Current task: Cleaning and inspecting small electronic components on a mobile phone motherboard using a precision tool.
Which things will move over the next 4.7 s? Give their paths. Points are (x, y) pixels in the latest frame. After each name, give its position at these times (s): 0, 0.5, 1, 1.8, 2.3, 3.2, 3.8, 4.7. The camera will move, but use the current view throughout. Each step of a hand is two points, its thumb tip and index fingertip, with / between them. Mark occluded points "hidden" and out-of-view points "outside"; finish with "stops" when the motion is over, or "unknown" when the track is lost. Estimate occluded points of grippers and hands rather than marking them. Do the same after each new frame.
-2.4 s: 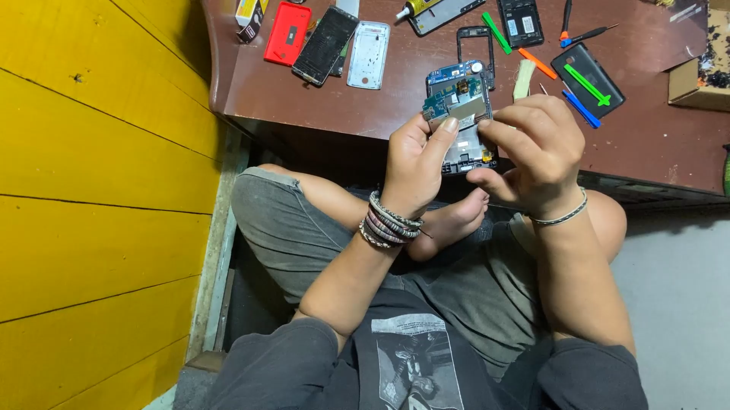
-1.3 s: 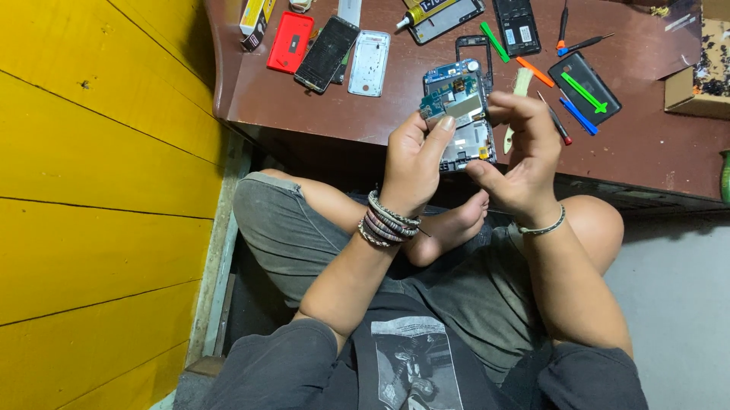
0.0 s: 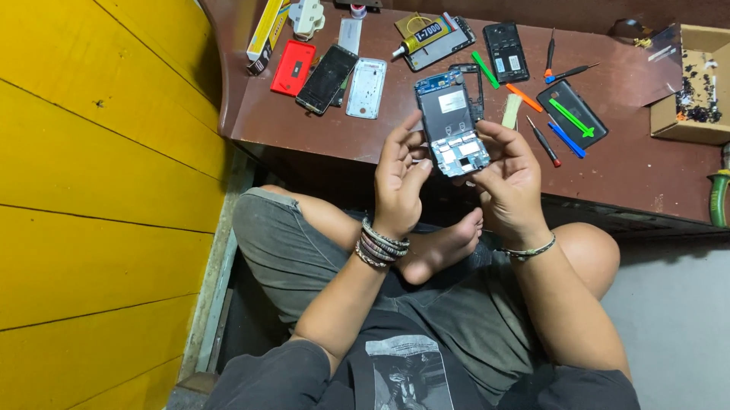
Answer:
opened smartphone chassis: (451, 122) (455, 126) (447, 132) (444, 130) (440, 133) (433, 128) (429, 112) (449, 129)
blue-green phone motherboard: (460, 154) (472, 153) (463, 155) (458, 159) (453, 163) (450, 152) (449, 138) (475, 144)
left hand: (430, 159)/(419, 112) (446, 166)/(447, 135) (430, 157)/(433, 152) (430, 162)/(412, 139) (464, 189)/(438, 137) (456, 173)/(439, 134) (462, 166)/(434, 120) (435, 154)/(442, 136)
right hand: (465, 166)/(480, 124) (479, 159)/(485, 135) (476, 163)/(476, 138) (479, 170)/(486, 121) (478, 164)/(479, 123) (476, 139)/(467, 121) (460, 149)/(469, 104) (503, 141)/(494, 111)

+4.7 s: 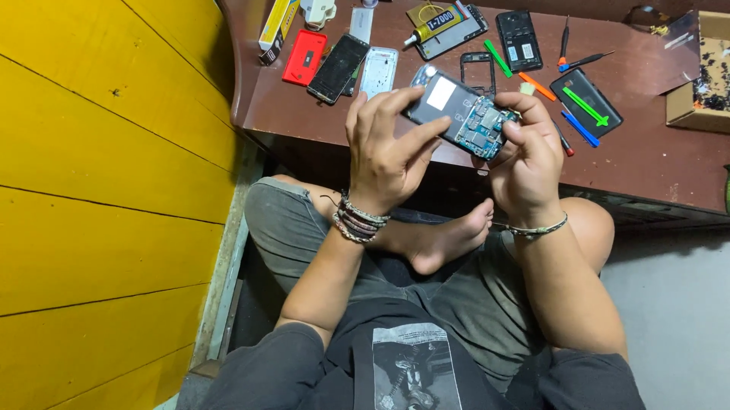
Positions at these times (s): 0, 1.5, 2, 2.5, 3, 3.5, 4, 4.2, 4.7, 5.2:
opened smartphone chassis: (459, 113) (435, 113) (436, 111) (440, 114) (439, 121) (450, 117) (439, 115) (436, 126) (437, 120) (426, 129)
blue-green phone motherboard: (485, 128) (460, 115) (461, 113) (467, 118) (469, 113) (460, 97) (444, 95) (438, 108) (439, 102) (427, 111)
left hand: (445, 137)/(452, 118) (443, 142)/(443, 134) (445, 138)/(444, 136) (453, 144)/(434, 115) (415, 137)/(410, 118) (450, 111)/(445, 110) (438, 103)/(434, 110) (436, 117)/(425, 127) (438, 121)/(417, 123) (387, 69)/(392, 56)
right hand: (513, 125)/(505, 95) (459, 138)/(469, 88) (459, 138)/(467, 90) (471, 134)/(494, 72) (476, 126)/(481, 82) (467, 102)/(462, 86) (461, 99)/(458, 88) (448, 112)/(450, 103) (454, 102)/(456, 90) (445, 108)/(446, 102)

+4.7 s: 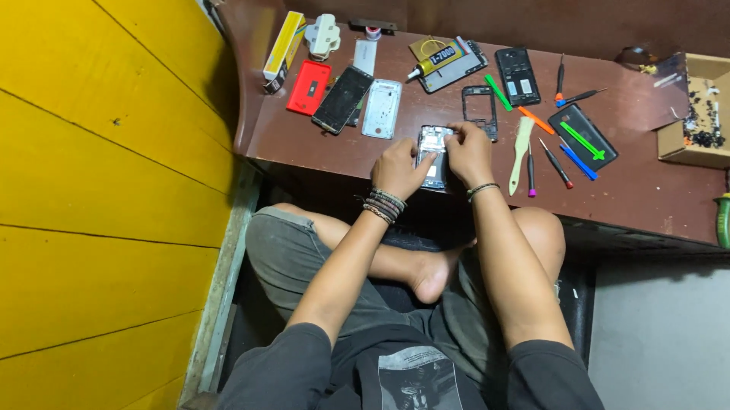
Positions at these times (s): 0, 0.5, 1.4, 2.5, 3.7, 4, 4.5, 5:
pale yellow cleaning brush: (520, 153) (520, 153) (520, 153) (507, 140) (446, 130) (441, 130) (453, 134) (455, 142)
left hand: (433, 158)/(413, 159) (383, 108)/(388, 97) (386, 97)/(384, 97) (446, 142)/(453, 141) (409, 126)/(421, 123) (412, 131)/(423, 127) (410, 133)/(422, 129) (412, 136)/(416, 128)
right hand: (447, 138)/(448, 127) (438, 144)/(439, 138) (476, 118)/(479, 110) (501, 155)/(507, 147) (442, 136)/(435, 130) (438, 136)/(432, 129) (447, 127)/(443, 121) (449, 131)/(447, 126)

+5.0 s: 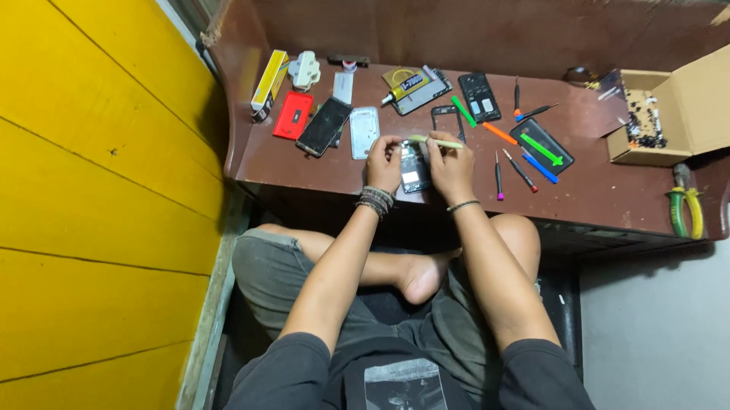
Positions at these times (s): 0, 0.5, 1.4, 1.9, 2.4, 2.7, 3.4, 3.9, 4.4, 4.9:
opened smartphone chassis: (414, 166) (410, 164) (411, 152) stops
pale yellow cleaning brush: (437, 141) (427, 148) (445, 140) (429, 154) (438, 153) (433, 157) (443, 152) (422, 171) (431, 156) (473, 126)
left hand: (398, 149)/(401, 142) (399, 150)/(401, 142) (395, 147)/(403, 142) (396, 146)/(399, 137) (395, 146)/(398, 137) (396, 147)/(398, 137) (390, 144)/(395, 136) (391, 145)/(399, 138) (392, 147)/(398, 139) (387, 104)/(395, 98)
right hand: (431, 141)/(429, 137) (419, 149)/(418, 145) (438, 141)/(436, 125) (421, 151)/(417, 143) (427, 149)/(420, 142) (422, 152)/(416, 145) (431, 142)/(428, 131) (408, 163)/(401, 155) (420, 146)/(413, 139) (458, 115)/(457, 100)

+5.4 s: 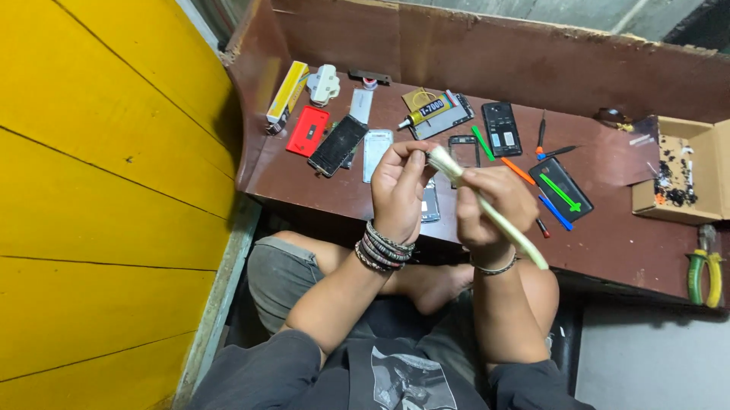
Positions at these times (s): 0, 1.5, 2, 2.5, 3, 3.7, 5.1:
pale yellow cleaning brush: (485, 205) (486, 209) (528, 183) (559, 173) (501, 166) (486, 169) (491, 175)
tiny black phone component: (428, 157) (437, 161) (435, 157) (433, 174) hidden hidden (419, 171)
left hand: (418, 151)/(425, 146) (429, 158)/(435, 150) (425, 155)/(433, 148) (425, 180)/(429, 168) (405, 172)/(408, 165) (411, 167)/(414, 165) (414, 172)/(417, 166)
right hand: (457, 184)/(463, 177) (458, 190)/(471, 180) (508, 158)/(511, 149) (541, 154)/(550, 139) (486, 177)/(495, 165) (477, 167)/(493, 156) (424, 174)/(420, 168)

